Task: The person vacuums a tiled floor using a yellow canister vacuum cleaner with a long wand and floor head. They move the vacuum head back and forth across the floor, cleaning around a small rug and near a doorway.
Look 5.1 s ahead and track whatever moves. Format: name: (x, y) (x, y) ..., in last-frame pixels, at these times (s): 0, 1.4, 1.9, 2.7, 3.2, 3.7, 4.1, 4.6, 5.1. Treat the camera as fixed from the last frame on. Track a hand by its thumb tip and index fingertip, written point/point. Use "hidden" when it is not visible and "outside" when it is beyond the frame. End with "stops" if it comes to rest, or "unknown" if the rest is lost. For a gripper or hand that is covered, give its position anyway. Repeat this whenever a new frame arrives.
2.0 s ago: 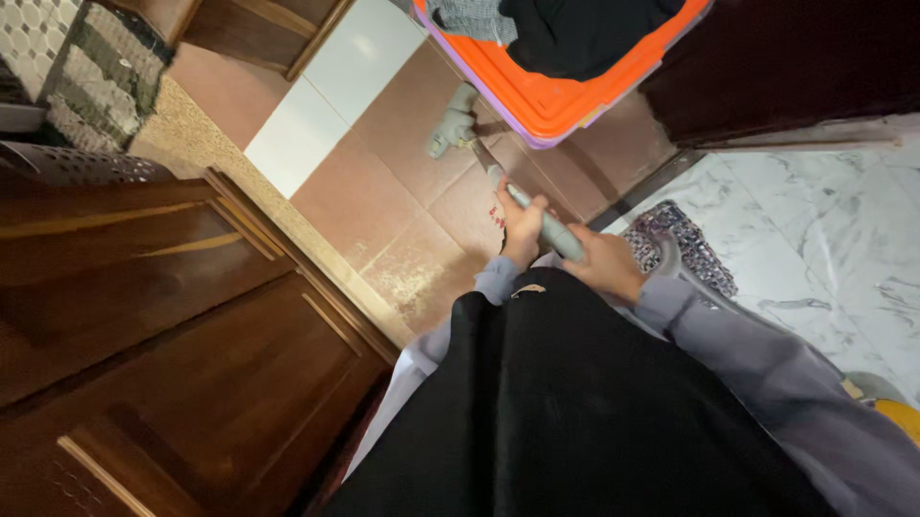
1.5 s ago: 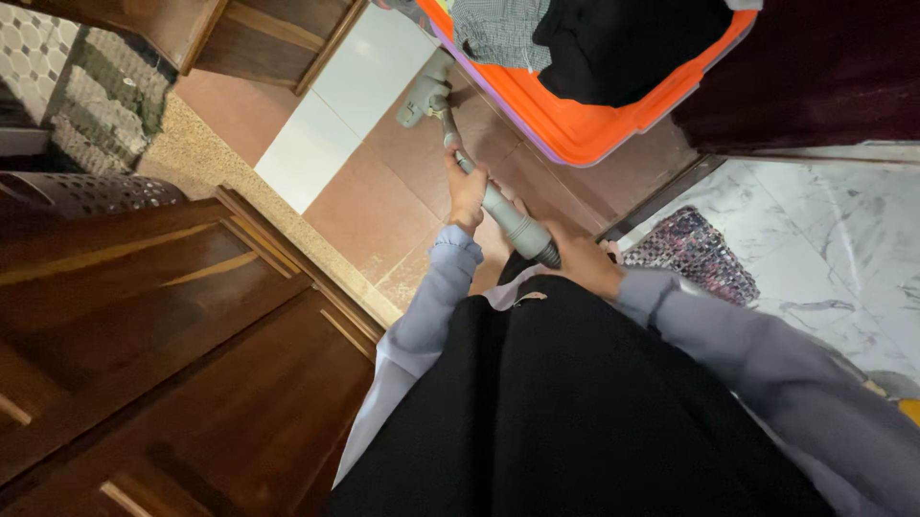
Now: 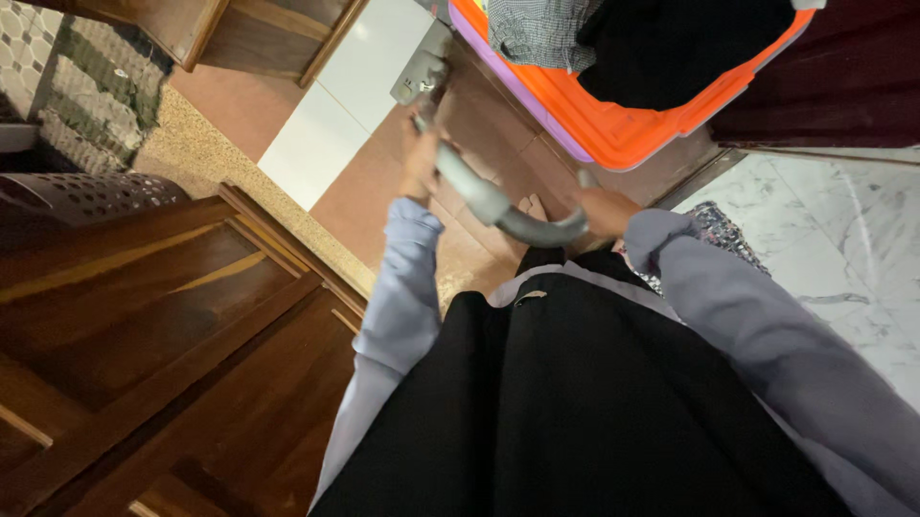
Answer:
vacuum cleaner with grey wand and floor head: (436, 144) (570, 230) (503, 192) (408, 110) (438, 148) (512, 220) (494, 234) (401, 232) (387, 246)
left hand: (441, 128)/(422, 105) (626, 250)/(579, 228) (555, 209)/(514, 190) (449, 156)/(438, 128) (496, 212)/(480, 169) (563, 244)/(569, 233) (547, 249)/(550, 236) (448, 237)/(452, 224) (436, 253)/(434, 240)
right hand: (581, 212)/(567, 192) (634, 302)/(634, 265) (558, 259)/(558, 224) (448, 155)/(444, 125) (489, 209)/(492, 181) (590, 287)/(584, 249) (577, 285)/(565, 252) (469, 263)/(453, 238) (455, 268)/(442, 245)

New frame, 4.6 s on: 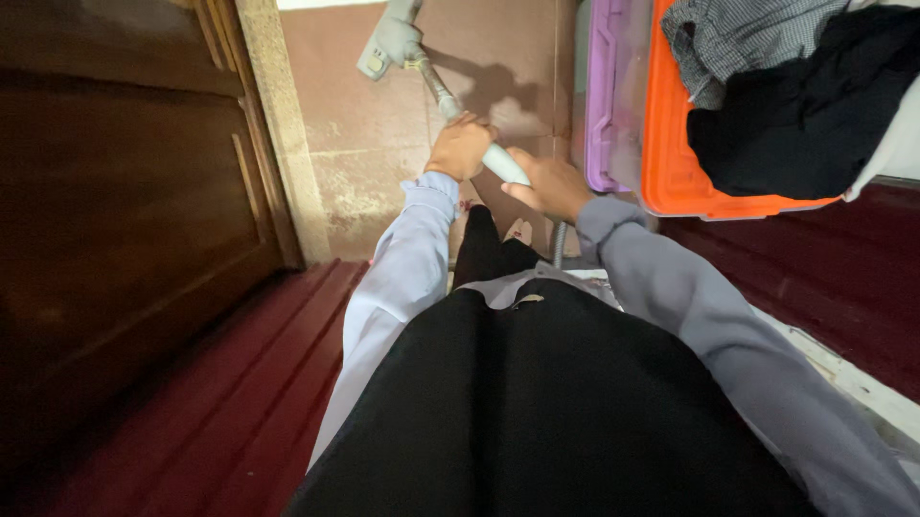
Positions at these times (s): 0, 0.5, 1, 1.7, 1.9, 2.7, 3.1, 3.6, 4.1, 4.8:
vacuum cleaner with grey wand and floor head: (448, 106) (420, 108) (464, 195) (425, 206) (384, 202) (341, 228) (389, 257) (429, 279) (376, 276) (353, 281)
left hand: (475, 151)/(489, 142) (451, 156)/(459, 143) (506, 233)/(512, 218) (472, 235)/(476, 222) (436, 234)/(437, 214) (392, 251)/(391, 236) (434, 273)/(435, 263) (477, 297)/(479, 284) (428, 286)/(427, 269) (406, 290)/(404, 276)
right hand: (507, 187)/(506, 152) (482, 183)/(484, 151) (539, 266)/(536, 236) (502, 261)/(492, 228) (459, 249)/(448, 220) (414, 265)/(400, 244) (466, 292)/(450, 268) (509, 320)/(492, 291) (451, 307)/(435, 284) (426, 304)/(411, 283)

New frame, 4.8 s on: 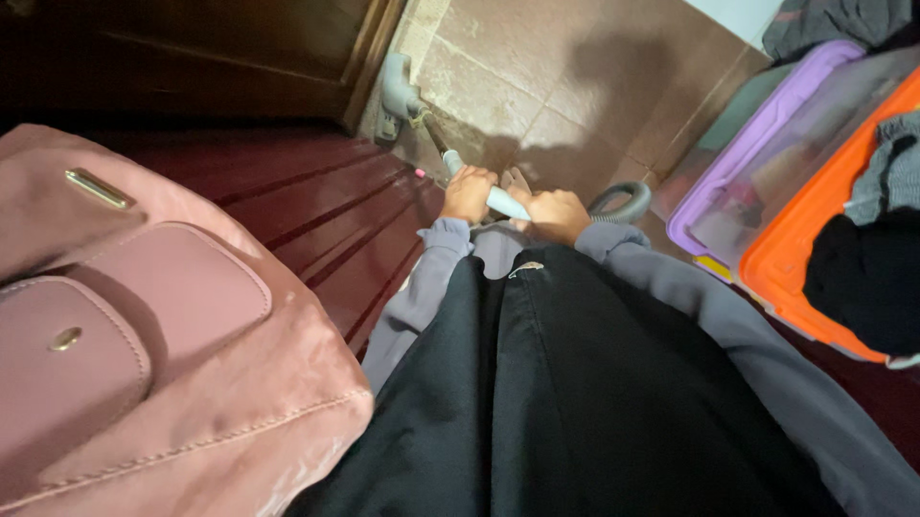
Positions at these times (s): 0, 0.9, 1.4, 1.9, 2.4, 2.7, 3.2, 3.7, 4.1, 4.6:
vacuum cleaner with grey wand and floor head: (451, 161) (594, 209) (607, 166) (585, 103) (606, 131) (646, 175) (686, 222) (733, 149) (745, 87) (724, 129)
left hand: (482, 203)/(491, 189) (607, 264)/(618, 247) (598, 215)/(616, 209) (573, 159)/(591, 152) (589, 179)/(602, 175) (621, 222)/(638, 220) (657, 269)/(666, 271) (687, 203)/(714, 195) (708, 130)/(709, 102) (695, 178)/(691, 137)
right hand: (514, 223)/(512, 195) (637, 300)/(647, 270) (637, 259)/(651, 233) (610, 196)/(624, 169) (624, 223)/(640, 199) (654, 272)/(672, 249) (669, 321)/(694, 305) (701, 243)/(722, 234) (714, 184)/(740, 176) (698, 226)/(725, 218)

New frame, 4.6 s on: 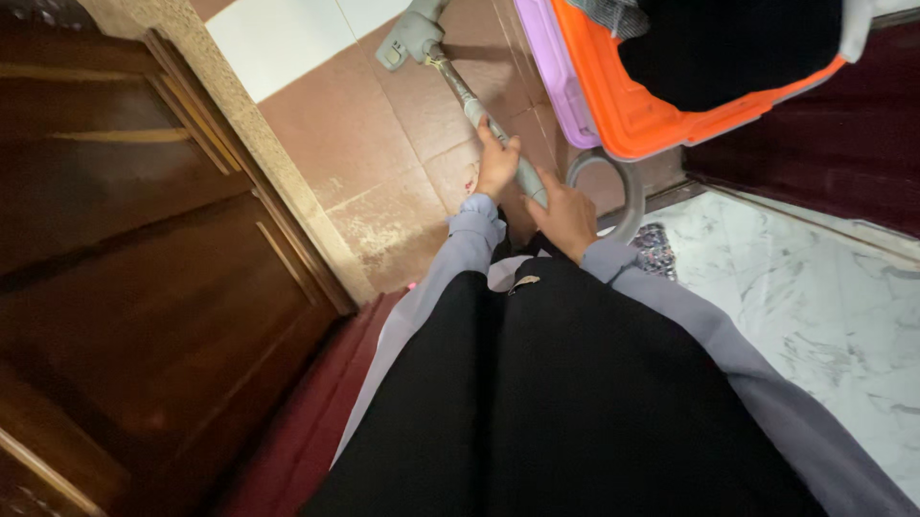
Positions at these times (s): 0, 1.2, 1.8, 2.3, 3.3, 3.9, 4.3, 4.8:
vacuum cleaner with grey wand and floor head: (474, 112) (490, 184) (431, 101) (436, 101) (547, 264) (510, 228) (510, 251) (523, 276)
left hand: (515, 139)/(482, 117) (531, 206)/(496, 183) (476, 132)/(440, 108) (475, 131)/(442, 105) (581, 274)/(547, 252) (541, 232)/(508, 211) (543, 260)/(510, 240) (560, 290)/(526, 269)
right hand: (524, 200)/(538, 169) (544, 282)/(546, 240) (479, 206)/(484, 158) (484, 206)/(490, 159) (603, 356)/(608, 316) (561, 314)/(567, 276) (556, 342)/(563, 306) (572, 368)/(578, 334)

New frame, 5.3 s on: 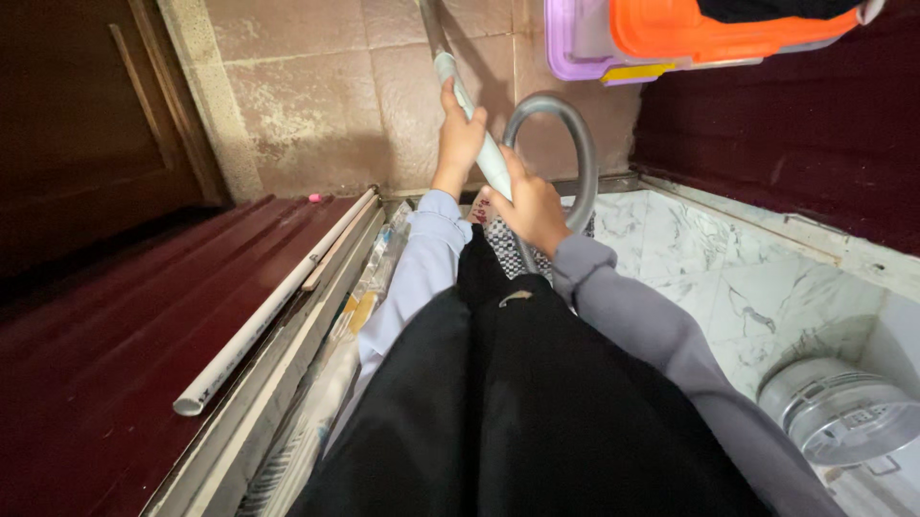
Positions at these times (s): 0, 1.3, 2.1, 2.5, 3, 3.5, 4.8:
vacuum cleaner with grey wand and floor head: (447, 69) (349, 106) (402, 98) (291, 69) (320, 70) (315, 74) (423, 67)
left hand: (479, 110)/(444, 77) (393, 149)/(401, 129) (460, 140)/(465, 122) (360, 112)/(360, 94) (381, 112)/(385, 97) (381, 117)/(384, 103) (454, 125)/(466, 115)
right hand: (486, 188)/(503, 142) (452, 177)/(428, 135) (524, 166)/(505, 125) (406, 135)/(383, 93) (440, 141)/(420, 95) (429, 145)/(413, 101) (497, 175)/(504, 133)

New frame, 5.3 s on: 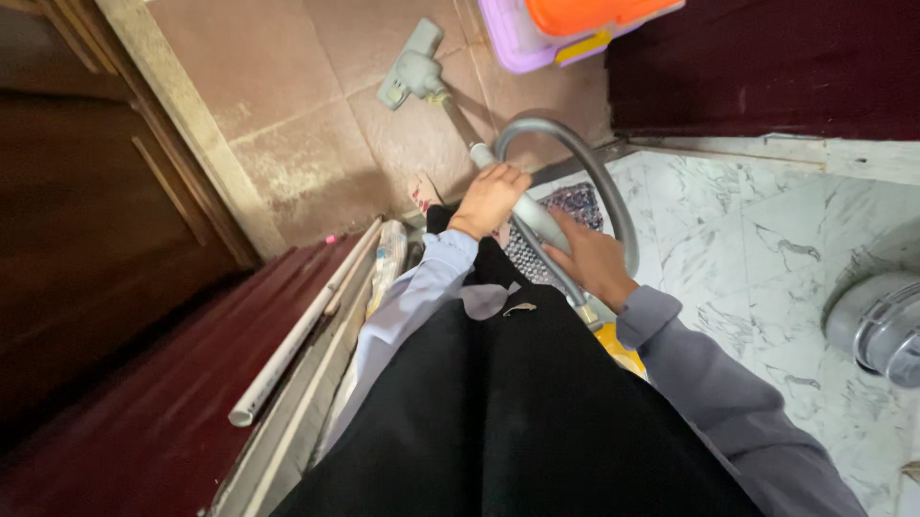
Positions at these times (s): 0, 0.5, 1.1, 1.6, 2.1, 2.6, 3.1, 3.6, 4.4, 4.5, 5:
vacuum cleaner with grey wand and floor head: (482, 155) (450, 125) outside outside outside (465, 91) (547, 195) (619, 237) (638, 191) (645, 198) (618, 230)
left hand: (513, 195)/(524, 185) (483, 168)/(487, 161) (383, 23)/(392, 6) outside (393, 15)/(403, 0) (487, 131)/(494, 123) (559, 235)/(580, 223) (635, 282)/(643, 280) (654, 232)/(656, 232) (663, 236)/(664, 236) (643, 277)/(659, 268)
right hand: (543, 247)/(552, 209) (495, 225)/(511, 194) (390, 83)/(416, 55) (354, 4)/outside (406, 66)/(433, 42) (504, 195)/(521, 170) (593, 292)/(610, 264) (636, 343)/(657, 327) (649, 292)/(673, 279) (662, 298)/(687, 282) (675, 339)/(691, 307)

